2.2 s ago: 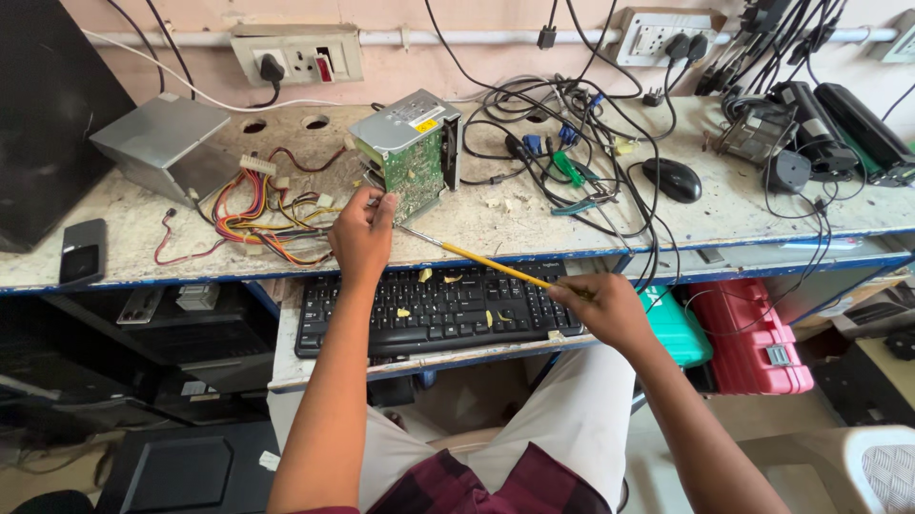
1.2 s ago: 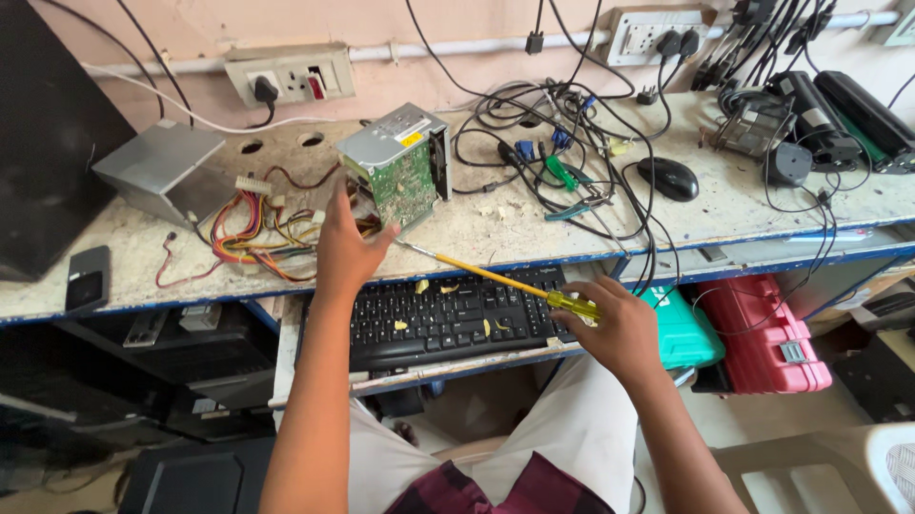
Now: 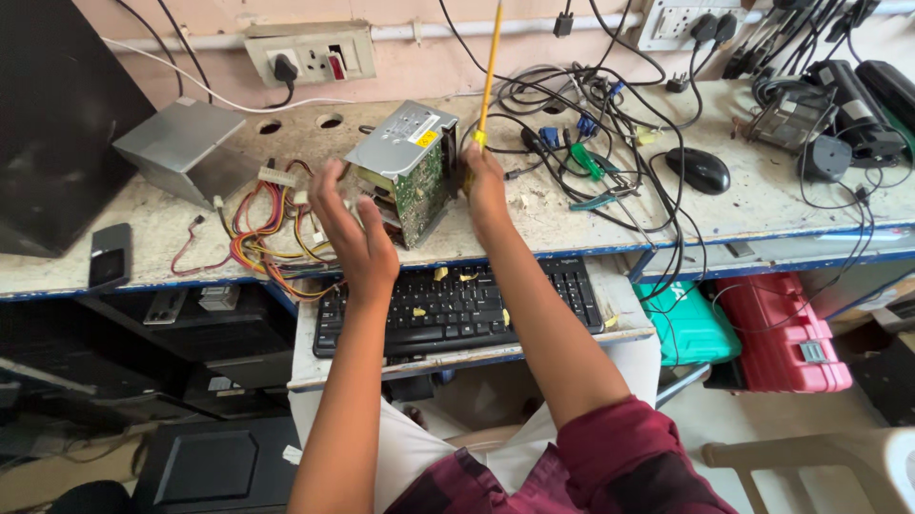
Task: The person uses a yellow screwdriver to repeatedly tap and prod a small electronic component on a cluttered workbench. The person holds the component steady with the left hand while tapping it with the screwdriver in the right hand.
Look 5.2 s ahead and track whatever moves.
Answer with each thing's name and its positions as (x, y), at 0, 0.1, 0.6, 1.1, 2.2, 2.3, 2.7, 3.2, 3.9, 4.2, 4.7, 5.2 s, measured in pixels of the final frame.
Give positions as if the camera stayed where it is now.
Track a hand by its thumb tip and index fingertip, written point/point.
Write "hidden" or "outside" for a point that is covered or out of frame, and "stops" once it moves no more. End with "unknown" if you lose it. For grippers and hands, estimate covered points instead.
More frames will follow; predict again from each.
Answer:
long yellow screwdriver: (489, 74) (484, 76) (481, 89) (538, 109) (519, 292) (518, 292) (519, 294) (515, 281) stops
left hand: (361, 194)/(335, 161) (350, 172)/(333, 133) (351, 175)/(358, 138) (387, 248)/(384, 245) (414, 270)/(406, 253) (415, 269)/(405, 253) (417, 270)/(405, 251) (421, 275)/(407, 251) (425, 281)/(408, 247) (425, 285)/(406, 244) stops
right hand: (467, 117)/(449, 132) (463, 113)/(446, 134) (461, 125)/(441, 136) (522, 202)/(518, 198) (583, 330)/(588, 313) (583, 329)/(587, 313) (582, 328)/(586, 310) (589, 315)/(589, 290) (587, 311)/(598, 292) (588, 300)/(600, 284) (590, 308)/(598, 288) (592, 302)/(581, 307)

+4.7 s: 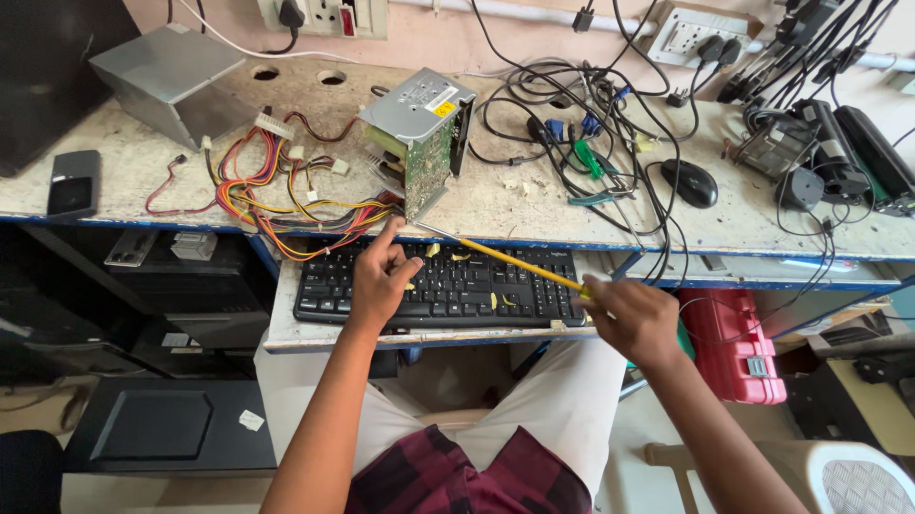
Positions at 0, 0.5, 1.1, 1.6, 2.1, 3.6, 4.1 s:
right hand: (580, 302)/(591, 283) (580, 296)/(567, 301) (579, 292)/(572, 279) (588, 275)/(586, 269) (574, 306)/(578, 288) (586, 295)/(594, 273) (581, 286)/(569, 311)

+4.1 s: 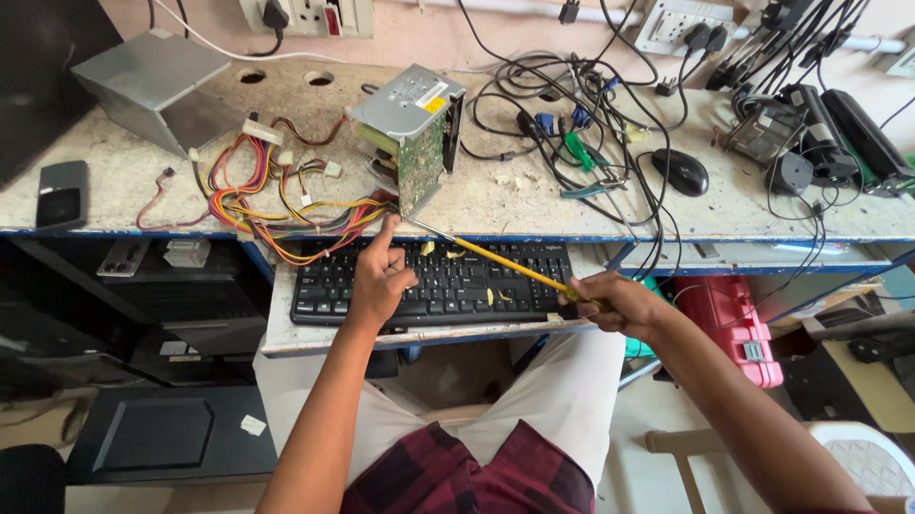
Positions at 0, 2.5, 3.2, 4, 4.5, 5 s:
long yellow screwdriver: (503, 261) hidden (252, 96) (454, 173) (496, 182) (534, 194)
open computer power supply with coloured wires: (409, 134) (409, 134) (411, 129) (468, 169) (470, 174) (479, 181)
left hand: (409, 273)/(399, 214) (400, 248)/(390, 235) (401, 249)/(386, 228) (413, 250)/(392, 214) (406, 253)/(404, 241) (416, 261)/(415, 243)
right hand: (576, 278)/(565, 303) outside/(673, 497) (379, 162)/(398, 95) (500, 209)/(516, 164) (507, 208)/(524, 174) (514, 216)/(524, 206)

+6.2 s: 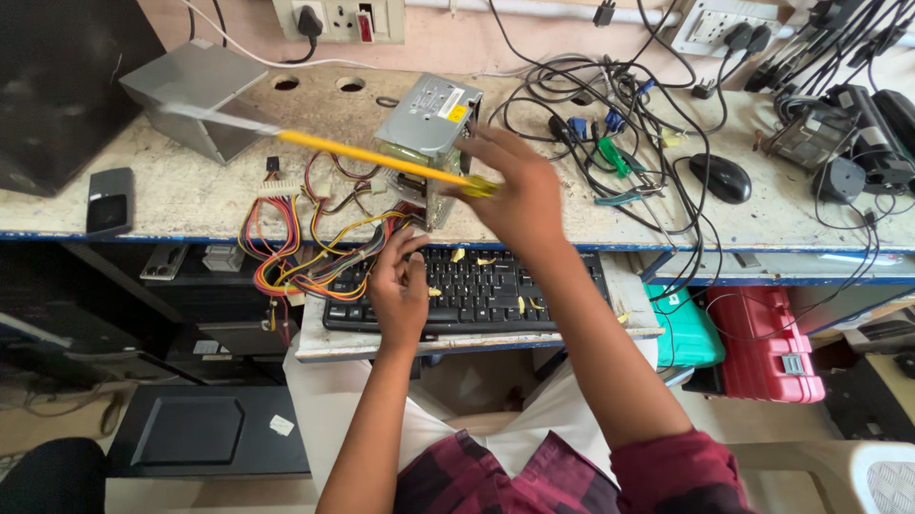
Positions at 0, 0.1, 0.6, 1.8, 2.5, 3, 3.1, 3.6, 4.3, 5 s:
long yellow screwdriver: (340, 148) (392, 147) (565, 263) (536, 265) (555, 267) (546, 269) stops
left hand: (419, 257)/(411, 231) (419, 256)/(410, 230) (429, 256)/(414, 225) (428, 258)/(409, 223) (446, 259)/(396, 213) (428, 221)/(397, 173) stops
right hand: (441, 194)/(461, 143) (471, 211)/(494, 176) (611, 316)/(627, 292) (609, 285)/(606, 295) (622, 296)/(627, 285) (612, 299)/(616, 288) (612, 299)/(615, 288) (607, 293)/(610, 281) stops

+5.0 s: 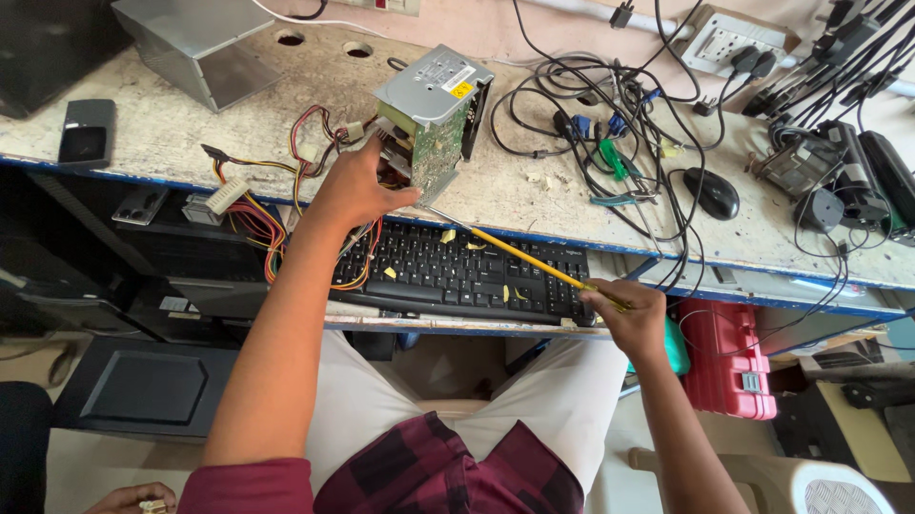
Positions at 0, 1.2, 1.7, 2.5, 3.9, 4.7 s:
long yellow screwdriver: (525, 257) (522, 256) (523, 263) (520, 269) (522, 264) (601, 250)
right hand: (585, 294)/(591, 282) (577, 303)/(589, 283) (585, 301)/(595, 290) (581, 320)/(591, 318) (582, 311)/(605, 298) (639, 308)/(658, 303)

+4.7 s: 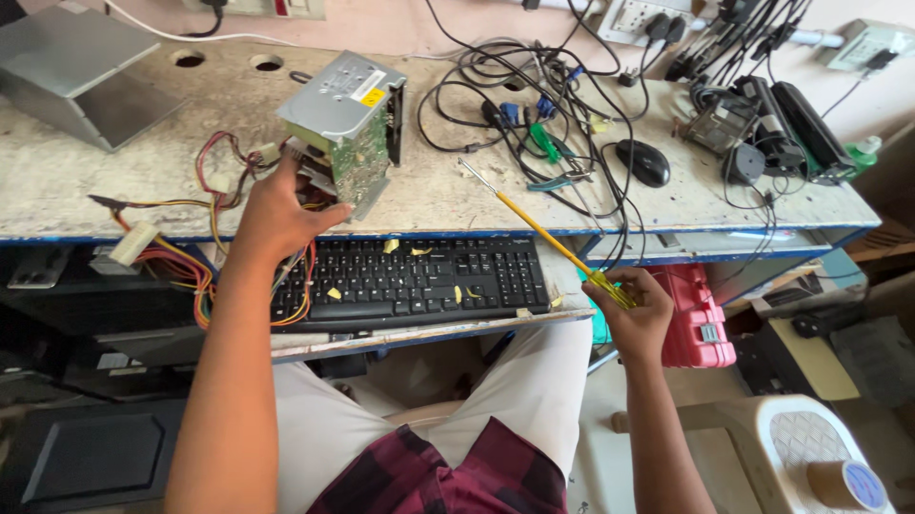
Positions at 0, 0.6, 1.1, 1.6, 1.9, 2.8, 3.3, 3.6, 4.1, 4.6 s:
long yellow screwdriver: (545, 236) (577, 252) (611, 259) (608, 254) (622, 250) (629, 258) (639, 237) (626, 251) (618, 250) (593, 261)
left hand: (346, 212)/(312, 150) (346, 211)/(317, 162) (345, 209)/(317, 167) (346, 210)/(317, 159) (345, 210)/(315, 156) (347, 210)/(315, 150) (346, 210)/(316, 151) (347, 211)/(316, 150) (348, 209)/(308, 141) (338, 219)/(296, 174)
right hand: (588, 287)/(605, 279) (623, 299)/(648, 284) (663, 300)/(686, 287) (659, 300)/(683, 286) (668, 294)/(691, 282) (681, 300)/(702, 285) (680, 287)/(700, 273) (672, 293)/(690, 279) (670, 296)/(692, 279) (649, 302)/(668, 284)

